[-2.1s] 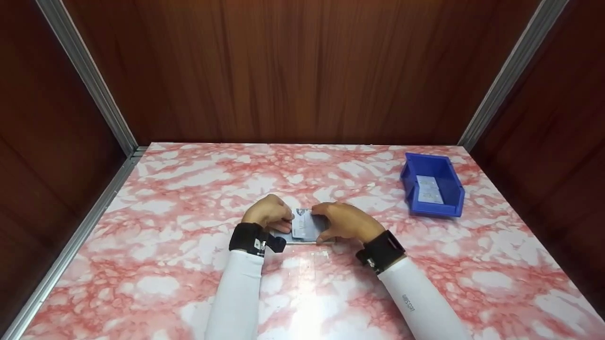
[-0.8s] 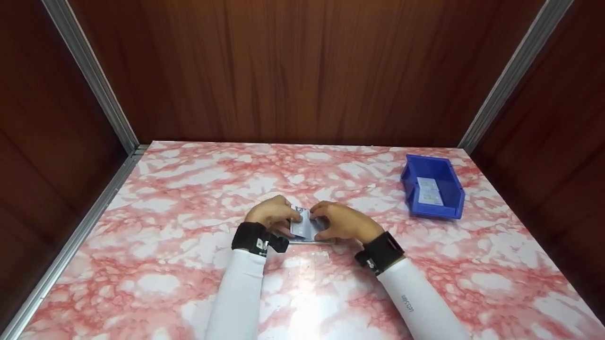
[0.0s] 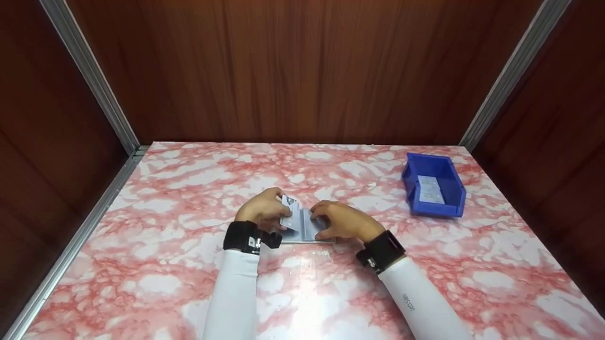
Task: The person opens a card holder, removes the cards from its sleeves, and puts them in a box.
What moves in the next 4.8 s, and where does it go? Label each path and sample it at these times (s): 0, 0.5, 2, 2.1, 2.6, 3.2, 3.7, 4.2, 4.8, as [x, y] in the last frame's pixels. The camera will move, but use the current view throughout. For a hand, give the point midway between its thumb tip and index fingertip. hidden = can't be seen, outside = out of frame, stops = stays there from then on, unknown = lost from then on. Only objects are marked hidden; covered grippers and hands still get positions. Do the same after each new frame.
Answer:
white printed card: [291, 213] [292, 200] [319, 187] [321, 187] [347, 176] [436, 154] [430, 187] [428, 191] [424, 187]
left hand: [294, 206] [297, 192] [323, 179] [323, 181] [304, 204] stops
right hand: [318, 226] [318, 226] [331, 185] [333, 185] [358, 168] [445, 143] [434, 181] [430, 192] [432, 196]

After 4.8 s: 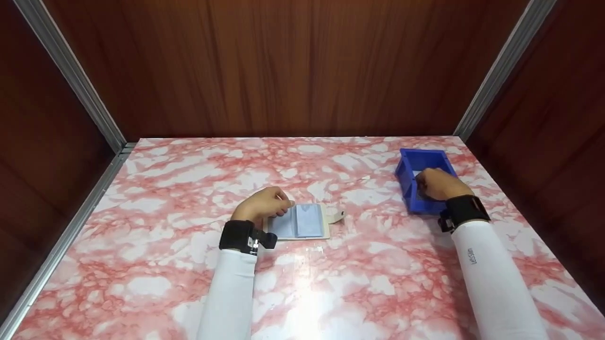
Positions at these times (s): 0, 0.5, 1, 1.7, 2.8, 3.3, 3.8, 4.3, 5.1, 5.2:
left hand: [295, 200] [295, 201] [295, 200] [296, 201] [295, 201] [293, 201] [293, 200] [292, 200] [282, 200] [280, 199]
right hand: [426, 188] [425, 189] [426, 187] [327, 186] [311, 220] [306, 220] [309, 214] [314, 196] [303, 197] [299, 199]

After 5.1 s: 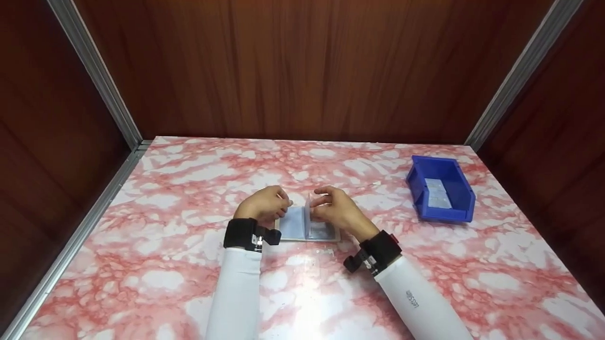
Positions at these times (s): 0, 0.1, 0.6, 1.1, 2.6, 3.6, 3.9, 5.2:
left hand: [294, 201] [293, 200] [289, 199] [292, 194] [311, 210] stops
right hand: [316, 199] [312, 202] [298, 224] [297, 225] [330, 220] [327, 221] stops

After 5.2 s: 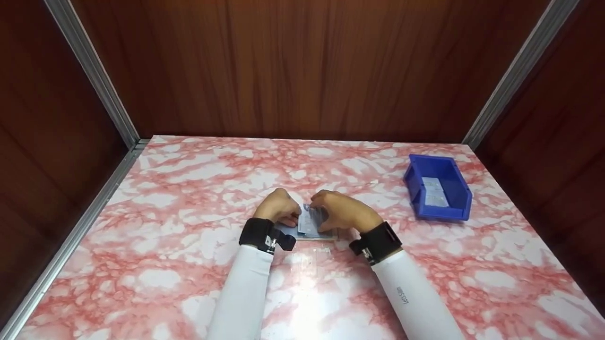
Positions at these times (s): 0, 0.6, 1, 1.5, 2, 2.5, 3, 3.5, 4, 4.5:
white printed card: [309, 221] [309, 221] [307, 220] [307, 219] [305, 219] [305, 218] [305, 218] [303, 217] [299, 212] [293, 208]

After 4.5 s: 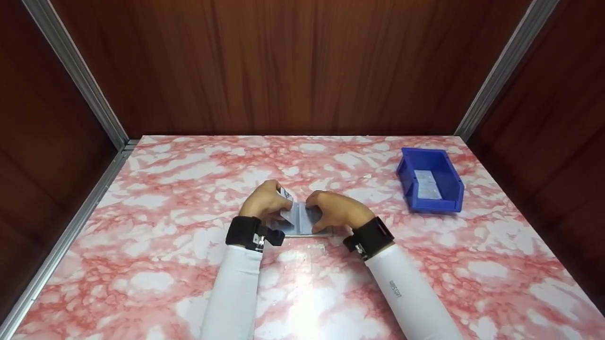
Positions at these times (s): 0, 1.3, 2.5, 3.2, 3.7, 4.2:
white printed card: [286, 205] [304, 172] [411, 138] [446, 137] [429, 166] [424, 176]
left hand: [290, 199] [309, 165] [304, 202] [307, 212] stops
right hand: [315, 218] [316, 169] [422, 131] [465, 130] [441, 158] [426, 165]

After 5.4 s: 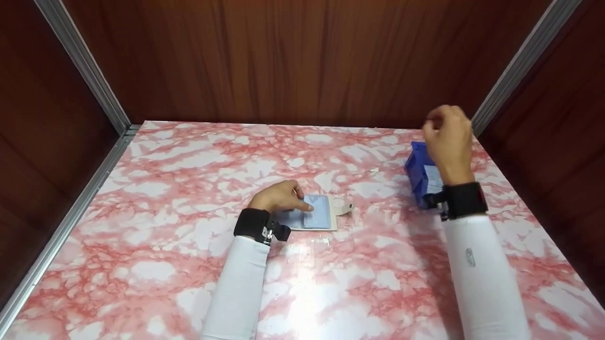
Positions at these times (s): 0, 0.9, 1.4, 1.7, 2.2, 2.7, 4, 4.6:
left hand: [311, 200] [303, 201] [301, 200] [302, 200] [302, 198] [302, 195] [288, 188] [289, 186]
right hand: [432, 120] [318, 207] [318, 215] [318, 215] [316, 208] [324, 192] [297, 218] [296, 224]

